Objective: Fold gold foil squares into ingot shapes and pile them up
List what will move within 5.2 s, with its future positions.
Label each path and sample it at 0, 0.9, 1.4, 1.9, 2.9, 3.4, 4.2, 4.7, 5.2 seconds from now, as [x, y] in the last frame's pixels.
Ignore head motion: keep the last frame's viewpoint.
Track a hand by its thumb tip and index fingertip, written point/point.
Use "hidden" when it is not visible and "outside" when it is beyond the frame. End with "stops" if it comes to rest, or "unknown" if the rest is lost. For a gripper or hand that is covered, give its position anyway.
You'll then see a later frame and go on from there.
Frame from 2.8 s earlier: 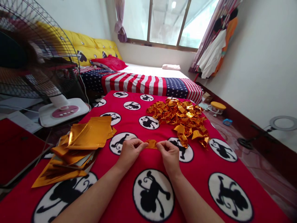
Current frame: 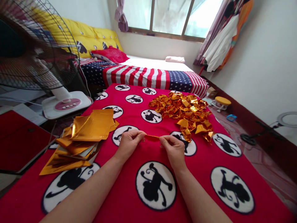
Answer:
left hand: [145, 134]/[146, 136] [144, 137]/[146, 134] [143, 139]/[146, 137] [147, 135]/[145, 137] [151, 133]/[148, 144] stops

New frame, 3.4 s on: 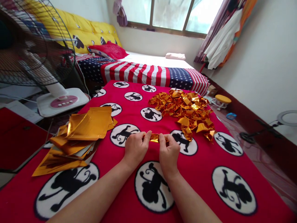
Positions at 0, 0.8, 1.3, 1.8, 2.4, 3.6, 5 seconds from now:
folded gold foil ingot: [155, 138] [154, 138] [153, 139] [154, 138] [154, 138] [155, 138] [153, 130]
left hand: [150, 131]/[148, 142] [149, 131]/[147, 143] [148, 131]/[147, 142] [148, 132]/[146, 142] [148, 132]/[146, 142] [149, 131]/[147, 143] [137, 125]/[141, 138]
right hand: [162, 135]/[159, 141] [163, 136]/[158, 142] [161, 136]/[157, 142] [162, 136]/[157, 142] [162, 136]/[157, 142] [162, 135]/[158, 141] [161, 130]/[161, 131]

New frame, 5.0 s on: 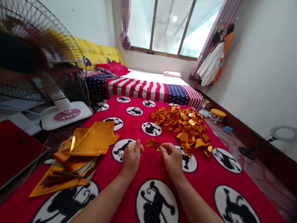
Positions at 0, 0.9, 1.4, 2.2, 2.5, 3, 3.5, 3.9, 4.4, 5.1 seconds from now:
gold foil square with white back: [98, 137] [98, 137] [98, 134] [146, 147] [147, 149] [147, 152] [151, 151] [150, 148] [152, 147] [151, 152]
left hand: [139, 141]/[142, 153] [140, 141]/[142, 150] [107, 134]/[96, 129] [133, 132]/[143, 138] [142, 141]/[138, 132] [144, 146]/[137, 134] [140, 153]/[148, 142] [147, 154]/[149, 156] [148, 149]/[142, 134] [149, 149]/[145, 152]
right hand: [161, 145]/[161, 147] [149, 158]/[146, 156] [147, 159]/[144, 160] [150, 155]/[153, 146] [155, 152]/[160, 141] [158, 156]/[159, 138] [159, 154]/[155, 148] [155, 154]/[152, 156] [159, 149]/[164, 142] [160, 147]/[158, 151]

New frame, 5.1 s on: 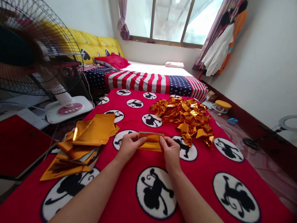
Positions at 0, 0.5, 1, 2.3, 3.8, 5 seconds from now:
left hand: [149, 139]/[144, 142] [147, 137]/[145, 141] [147, 137]/[146, 141] [144, 139]/[144, 143] [143, 142]/[144, 139] [161, 138]/[156, 127]
right hand: [160, 137]/[158, 141] [160, 138]/[160, 143] [161, 137]/[161, 144] [158, 139]/[158, 146] [122, 143]/[142, 129] [152, 153]/[152, 139]

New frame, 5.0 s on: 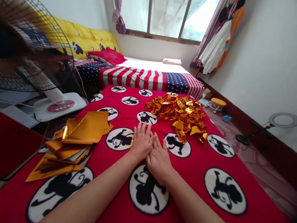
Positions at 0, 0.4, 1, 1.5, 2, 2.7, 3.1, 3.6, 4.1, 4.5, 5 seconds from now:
gold foil square with white back: [143, 142] [144, 143] [145, 144] [145, 144] [145, 144] [145, 144] [146, 144] [144, 138] [143, 138] [147, 134] [144, 127]
folded gold foil ingot: [181, 136] [181, 136] [181, 136] [181, 137] [190, 129] hidden hidden hidden hidden hidden hidden
left hand: [155, 135]/[150, 124] [143, 138]/[141, 127] [144, 137]/[141, 127] unknown
right hand: [145, 151]/[146, 136] [141, 150]/[146, 134] [169, 144]/[172, 138] [186, 142]/[186, 148] [194, 132]/[193, 136] [151, 138]/[152, 132] [151, 138]/[152, 135] [152, 133]/[154, 130] [155, 132]/[154, 135] [160, 130]/[159, 132] [150, 134]/[151, 140]

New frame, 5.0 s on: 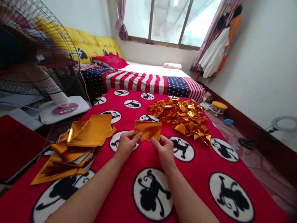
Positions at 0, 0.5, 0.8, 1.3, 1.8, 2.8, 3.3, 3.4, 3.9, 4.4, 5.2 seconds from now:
gold foil square with white back: [148, 131] [146, 130] [152, 128] [157, 131] [152, 130] [149, 140] [148, 140] [148, 140] [148, 139] [149, 133] [144, 137]
left hand: [143, 133]/[140, 141] [149, 139]/[149, 138] [144, 136]/[143, 140] [147, 139]/[146, 142] [145, 136]/[144, 138] [144, 135]/[143, 128] [142, 134]/[141, 126] [143, 134]/[141, 126] [142, 134]/[141, 130] [144, 137]/[142, 126] [139, 145]/[144, 140]
right hand: [154, 137]/[155, 143] [151, 137]/[151, 142] [157, 136]/[158, 143] [152, 137]/[152, 141] [160, 136]/[161, 141] [159, 135]/[157, 134] unknown

